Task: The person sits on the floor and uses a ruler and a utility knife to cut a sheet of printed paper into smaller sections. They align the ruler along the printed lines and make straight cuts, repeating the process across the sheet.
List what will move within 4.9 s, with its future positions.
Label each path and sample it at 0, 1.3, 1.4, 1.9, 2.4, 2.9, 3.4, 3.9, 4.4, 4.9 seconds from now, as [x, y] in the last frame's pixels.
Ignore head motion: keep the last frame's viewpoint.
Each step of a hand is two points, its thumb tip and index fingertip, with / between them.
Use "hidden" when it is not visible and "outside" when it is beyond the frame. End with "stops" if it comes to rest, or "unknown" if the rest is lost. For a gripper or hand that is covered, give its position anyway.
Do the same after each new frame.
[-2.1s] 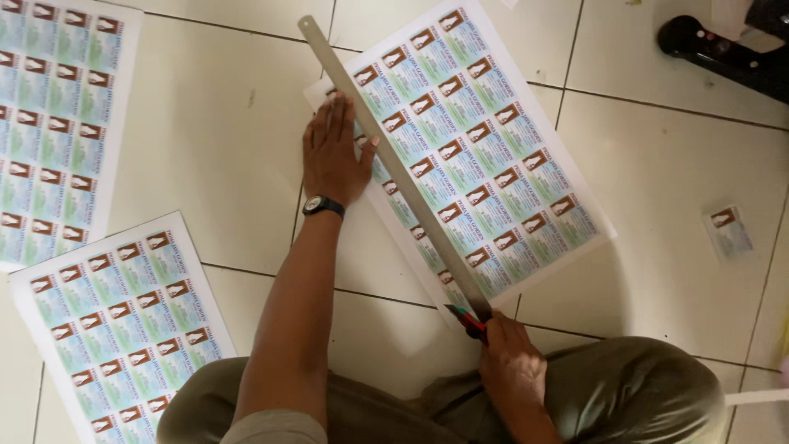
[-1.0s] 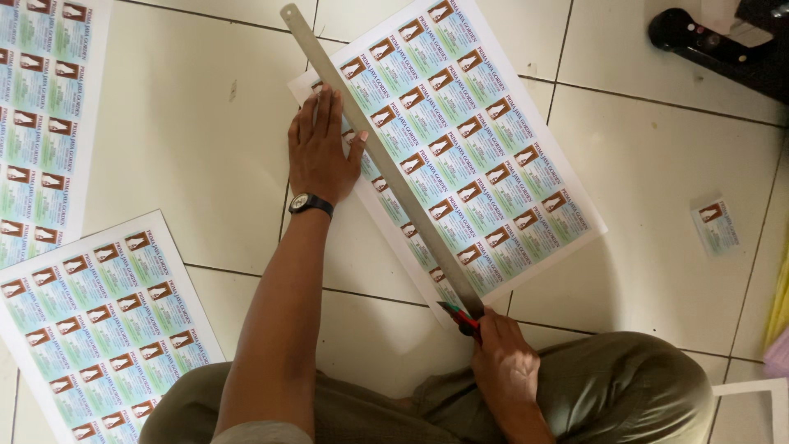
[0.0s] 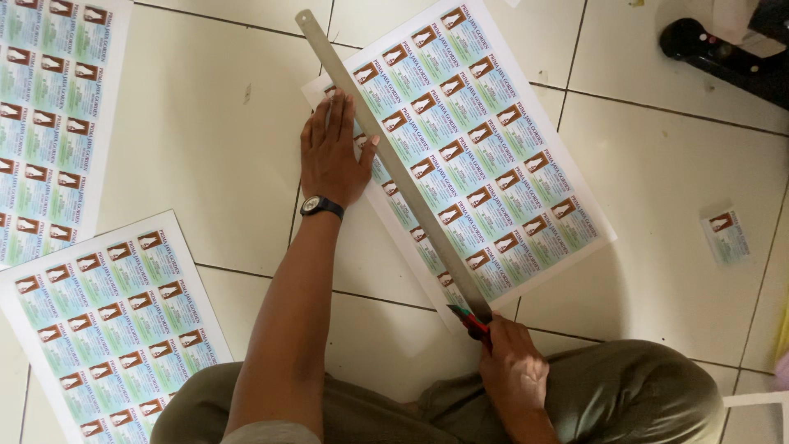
printed sheet of ID cards: [459, 159] [475, 173] [476, 172] [479, 173] [453, 172] stops
long metal ruler: [397, 168] [405, 178] [404, 177] [405, 180] [413, 201] [412, 197] [411, 197] [408, 195] [405, 188] [400, 179]
red utility knife: [475, 324] [466, 325] [466, 325] [468, 326] [459, 163] [362, 84] [360, 88] [354, 89] [363, 108] [422, 205]
left hand: [374, 136]/[349, 97] [399, 188]/[357, 96] [398, 188]/[358, 98] [398, 185]/[354, 94] [399, 187]/[352, 101] [395, 184]/[351, 98] [392, 171]/[348, 96] [395, 178]/[353, 97] [392, 176]/[351, 99] [398, 188]/[350, 100]
right hand: [492, 344]/[490, 325] [492, 338]/[488, 336] [495, 337]/[487, 334] [495, 333]/[493, 330] [439, 190]/[469, 168] [367, 95]/[362, 64] [368, 95]/[358, 65] [362, 108]/[353, 73] [378, 130]/[365, 96] [437, 230]/[425, 193]

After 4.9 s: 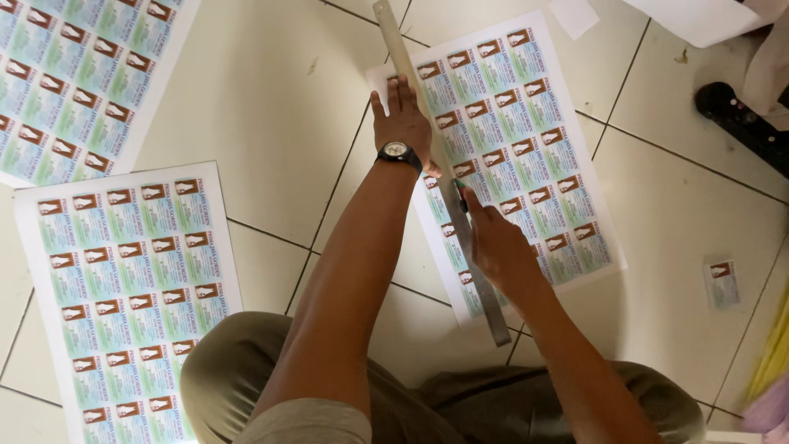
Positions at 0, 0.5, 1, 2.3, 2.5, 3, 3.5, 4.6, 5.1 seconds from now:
printed sheet of ID cards: [497, 166] [497, 166] [497, 166] [497, 166] [497, 166] [514, 201] [479, 214] [483, 239] [478, 257]
long metal ruler: [441, 173] [443, 177] [444, 176] [442, 173] [443, 172] [446, 178] [474, 216] [544, 201] [548, 199]
red utility knife: [464, 200] [498, 295] [511, 326] [518, 333] [534, 337] [520, 275] [576, 325] [617, 328] [623, 330]
left hand: [438, 181]/[411, 89] [437, 180]/[409, 89] [437, 179]/[409, 91] [436, 178]/[408, 85] [439, 173]/[407, 100] [485, 301]/[439, 232] [409, 257]/[394, 212] [369, 254]/[382, 188] [437, 355]/[475, 306]
right hand: [474, 226]/[468, 189] [518, 339]/[502, 291] [537, 375]/[516, 323] [532, 363]/[523, 325] [535, 361]/[557, 322] [501, 311]/[526, 294] [537, 337]/[553, 331] [564, 330]/[583, 336] [571, 330]/[590, 339]

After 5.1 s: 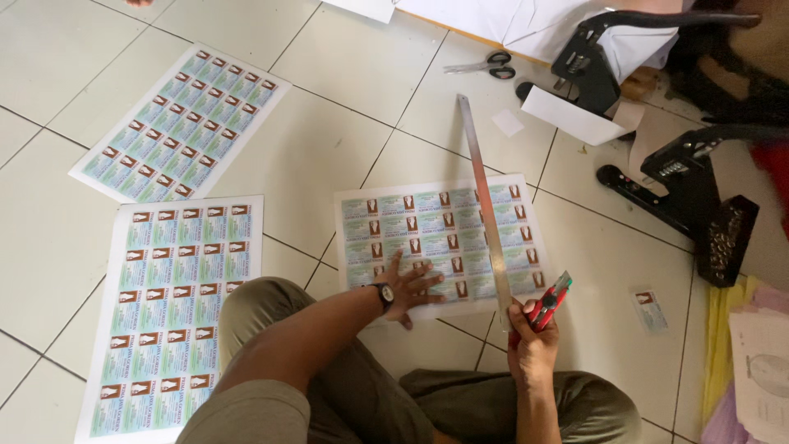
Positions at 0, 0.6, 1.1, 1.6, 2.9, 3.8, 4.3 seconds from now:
printed sheet of ID cards: [441, 248] [413, 237] [388, 231] [388, 230] [389, 235] [382, 233] [381, 223]
long metal ruler: [486, 210] [481, 205] [451, 205] [435, 210] [435, 210] [424, 204] [424, 195]
red utility knife: [549, 303] [534, 299] [503, 293] [476, 296] [462, 311] [454, 313] [453, 314]
left hand: [413, 333]/[443, 298] [410, 289]/[387, 229] [340, 281]/[355, 213] [361, 278]/[350, 211] [435, 181]/[418, 153] [420, 177]/[407, 153] [422, 179]/[408, 154]
right hand: [513, 309]/[527, 313] [502, 306]/[514, 308] [478, 307]/[488, 308] [456, 323]/[472, 313] [463, 330]/[469, 314] [457, 324]/[469, 306] [465, 336]/[465, 320]

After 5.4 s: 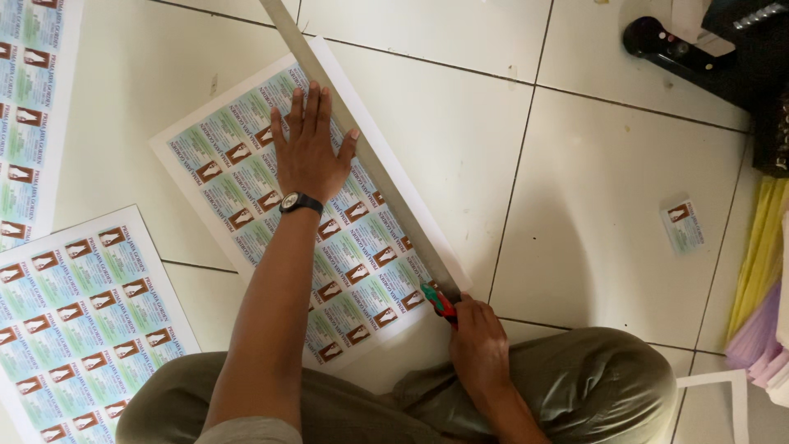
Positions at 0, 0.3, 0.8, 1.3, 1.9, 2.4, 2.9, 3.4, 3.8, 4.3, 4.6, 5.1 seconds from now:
printed sheet of ID cards: [313, 203] [305, 213] [305, 221] [305, 215] [305, 209] [303, 204] [299, 211] [296, 220] [311, 221] [320, 223] [286, 224] [286, 224]
long metal ruler: [360, 142] [363, 157] [372, 162] [370, 159] [362, 151] [361, 149] [363, 154] [368, 157] [367, 159] [370, 162] [375, 169] [378, 176]
red utility knife: [443, 305] [443, 303] [446, 301] [445, 301] [443, 303] [441, 304] [445, 304] [447, 300] [433, 306] [433, 306] [463, 288] [343, 69]
left hand: [355, 130]/[324, 88] [352, 131]/[321, 88] [346, 127]/[324, 89] [346, 127]/[324, 88] [347, 127]/[324, 89] [345, 127]/[323, 89] [345, 126]/[323, 87] [343, 126]/[323, 87] [368, 150]/[323, 87] [373, 172]/[326, 87] stops
right hand: [466, 323]/[457, 312] [462, 321]/[461, 297] [463, 318]/[463, 298] [461, 319]/[462, 297] [466, 323]/[459, 299] [461, 321]/[456, 313] [464, 319]/[461, 299] [459, 320]/[462, 298] [461, 306]/[455, 319] [462, 309]/[455, 322] [465, 312]/[470, 302] [345, 79]/[345, 49]

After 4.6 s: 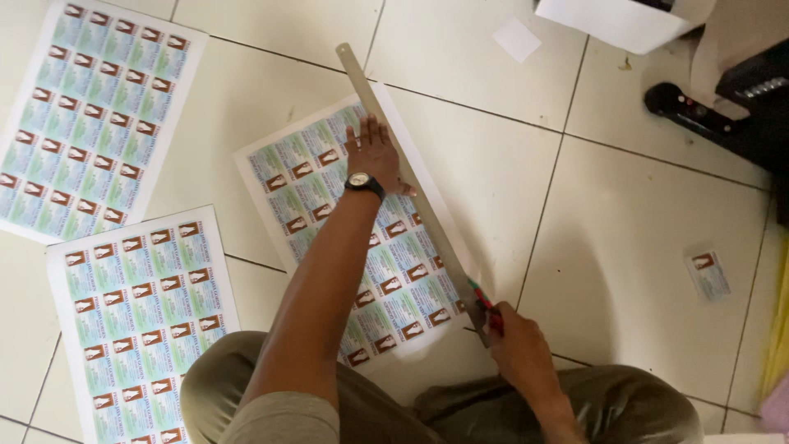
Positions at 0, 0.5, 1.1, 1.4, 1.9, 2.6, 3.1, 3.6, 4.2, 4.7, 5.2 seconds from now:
printed sheet of ID cards: [357, 228] [357, 228] [357, 228] [357, 228] [357, 228] [357, 228] [357, 228] [357, 228] [357, 228] [357, 228] [364, 252]
long metal ruler: [417, 194] [418, 199] [421, 199] [420, 199] [417, 197] [415, 191] [413, 194] [415, 195] [417, 194] [418, 198] [420, 212]
red utility knife: [488, 308] [402, 108] [386, 101] [383, 102] [375, 102] [403, 159] [443, 240] [482, 309] [495, 329] [507, 343] [519, 316]
left hand: [415, 197]/[381, 122] [416, 194]/[381, 125] [419, 190]/[382, 124] [419, 192]/[382, 124] [418, 193]/[381, 122] [415, 194]/[380, 125] [415, 196]/[378, 124] [414, 196]/[378, 124] [413, 196]/[377, 123] [413, 201]/[381, 129] [377, 283]/[381, 217]
right hand: [489, 330]/[495, 322] [404, 115]/[405, 93] [392, 110]/[390, 88] [390, 111]/[389, 91] [385, 124]/[380, 93] [415, 184]/[406, 152] [452, 261]/[447, 231] [509, 347]/[488, 299] [517, 362]/[499, 320] [508, 360]/[503, 325] [510, 331]/[521, 344]

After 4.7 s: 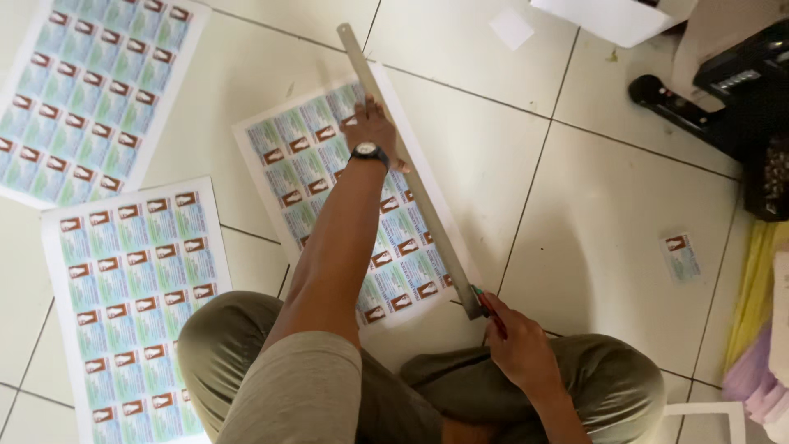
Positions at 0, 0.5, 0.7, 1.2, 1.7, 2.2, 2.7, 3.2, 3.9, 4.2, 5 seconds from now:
printed sheet of ID cards: [355, 200] [357, 218] [349, 228] [354, 240] [322, 218] [315, 251] [318, 250] [323, 243] stops
long metal ruler: [411, 171] [413, 184] [409, 181] [410, 187] [419, 181] [419, 176] [417, 168] [420, 167] [422, 169] [427, 174] [432, 174]
red utility knife: [491, 310] [503, 285] [467, 289] [488, 284] [501, 289] [481, 280] [452, 288] [456, 287] [456, 290] [458, 297] [459, 296]
left hand: [406, 174]/[377, 103] [368, 253]/[374, 188] [348, 286]/[363, 213] [376, 292]/[380, 217] [403, 263]/[375, 196] [411, 274]/[378, 248] [411, 275]/[388, 200] [412, 267]/[388, 196] stops
right hand: [491, 325]/[488, 293] [495, 300]/[504, 312] [460, 315]/[479, 308] [460, 308]/[476, 301] [465, 308]/[490, 310] [458, 302]/[472, 293] [448, 309]/[464, 301] [451, 310]/[473, 303] [454, 314]/[475, 308] [458, 322]/[476, 316] [458, 326]/[478, 318]

